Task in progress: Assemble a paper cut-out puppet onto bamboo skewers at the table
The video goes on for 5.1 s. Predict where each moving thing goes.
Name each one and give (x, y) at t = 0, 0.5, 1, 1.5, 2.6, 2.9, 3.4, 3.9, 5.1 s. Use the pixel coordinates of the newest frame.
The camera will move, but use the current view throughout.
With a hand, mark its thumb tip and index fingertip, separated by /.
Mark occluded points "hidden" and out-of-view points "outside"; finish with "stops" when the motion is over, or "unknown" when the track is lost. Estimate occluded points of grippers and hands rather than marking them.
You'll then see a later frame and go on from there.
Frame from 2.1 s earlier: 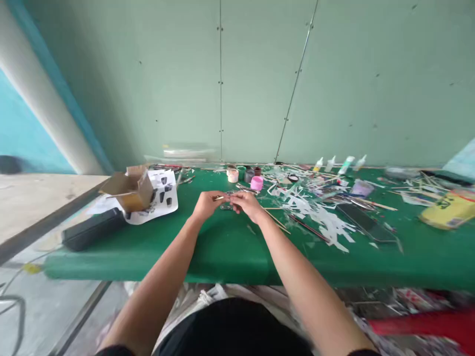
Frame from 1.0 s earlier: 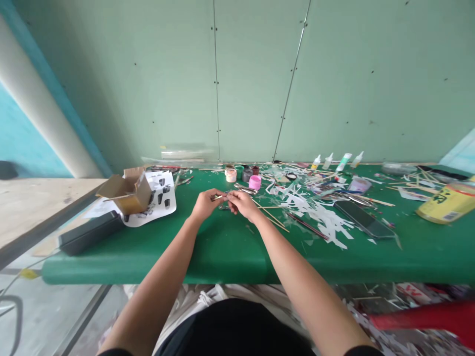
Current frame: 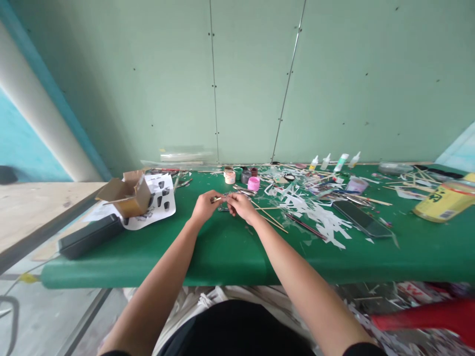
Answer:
bamboo skewer: (215, 199) (215, 199) (214, 198) (210, 200) (208, 200) (209, 201) (207, 203) stops

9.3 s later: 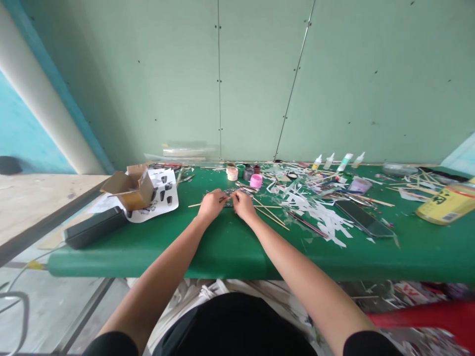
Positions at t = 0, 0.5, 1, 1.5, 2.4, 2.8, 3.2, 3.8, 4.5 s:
bamboo skewer: (208, 202) (206, 199) (206, 203) (234, 226) (221, 230) (209, 244) (212, 259) (211, 266) (211, 252)
painted paper cut-out puppet: (228, 198) (229, 197) (228, 198) (222, 196) (222, 194) (217, 196) stops
left hand: (226, 198)/(229, 200) (225, 198)/(227, 203) (226, 197)/(228, 201) (253, 211)/(258, 210) (238, 219)/(243, 226) (233, 234)/(238, 237) (236, 254)/(239, 268) (240, 266)/(249, 271) (239, 253)/(250, 251)
right hand: (231, 195)/(232, 201) (230, 197)/(230, 202) (230, 193)/(232, 201) (227, 196)/(228, 203) (230, 191)/(231, 202) (243, 223)/(246, 234) (245, 258)/(256, 269) (250, 260)/(269, 285) (250, 247)/(256, 263)

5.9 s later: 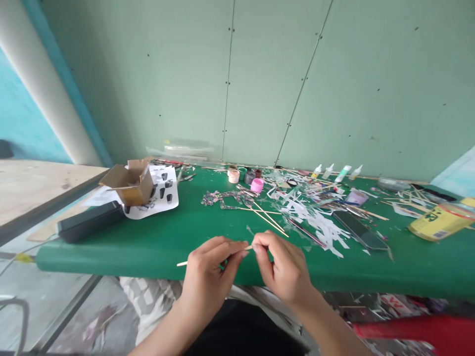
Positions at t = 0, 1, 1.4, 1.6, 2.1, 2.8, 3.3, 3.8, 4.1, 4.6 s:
bamboo skewer: (215, 256) (217, 251) (218, 255) (214, 258) (213, 255) (223, 276) (214, 267) (212, 223) (204, 200) (205, 204)
left hand: (243, 250)/(251, 250) (245, 242)/(248, 241) (248, 250)/(252, 253) (247, 251)/(251, 254) (245, 249)/(249, 252) (251, 278)/(256, 287) (245, 271)/(255, 277) (236, 217)/(244, 213) (224, 198)/(229, 197) (226, 200)/(229, 200)
right hand: (259, 244)/(252, 252) (262, 234)/(256, 240) (261, 243)/(256, 254) (259, 246)/(253, 255) (260, 246)/(251, 254) (264, 272)/(264, 286) (263, 274)/(264, 290) (273, 210)/(267, 212) (294, 189)/(289, 190) (288, 192)/(288, 192)

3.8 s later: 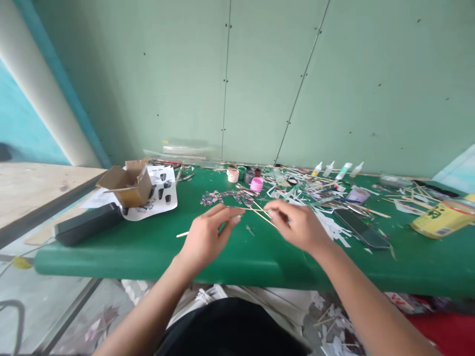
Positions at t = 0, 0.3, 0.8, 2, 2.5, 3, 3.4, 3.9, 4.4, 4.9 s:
bamboo skewer: (210, 223) (203, 200) (204, 204) (206, 208) (211, 209) stops
left hand: (235, 217)/(243, 213) (224, 197)/(228, 196) (225, 199)/(228, 200) (225, 205)/(230, 205) (228, 211)/(234, 211) stops
right hand: (273, 210)/(267, 211) (295, 187)/(289, 188) (288, 190)/(289, 190) (300, 179)/(298, 180) (298, 188)/(293, 187) (305, 196)/(303, 197) (300, 196)/(301, 196) (303, 196)/(305, 195) (313, 195)/(309, 196) (313, 201)/(313, 203)

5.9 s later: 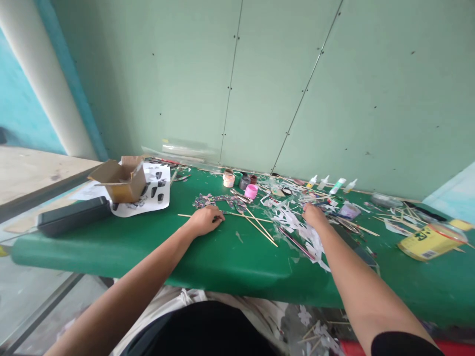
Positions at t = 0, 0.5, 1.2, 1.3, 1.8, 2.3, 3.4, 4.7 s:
left hand: (219, 220)/(224, 222) (225, 194)/(226, 195) (227, 200)/(226, 202) (228, 200)/(225, 202) (227, 199)/(223, 204) (226, 197)/(223, 203) (227, 201)/(223, 203) (225, 197)/(221, 201)
right hand: (305, 213)/(301, 210) (239, 186)/(240, 188) (227, 198)/(229, 198) (227, 198)/(229, 198) (227, 198)/(227, 197) (225, 199)/(223, 202) stops

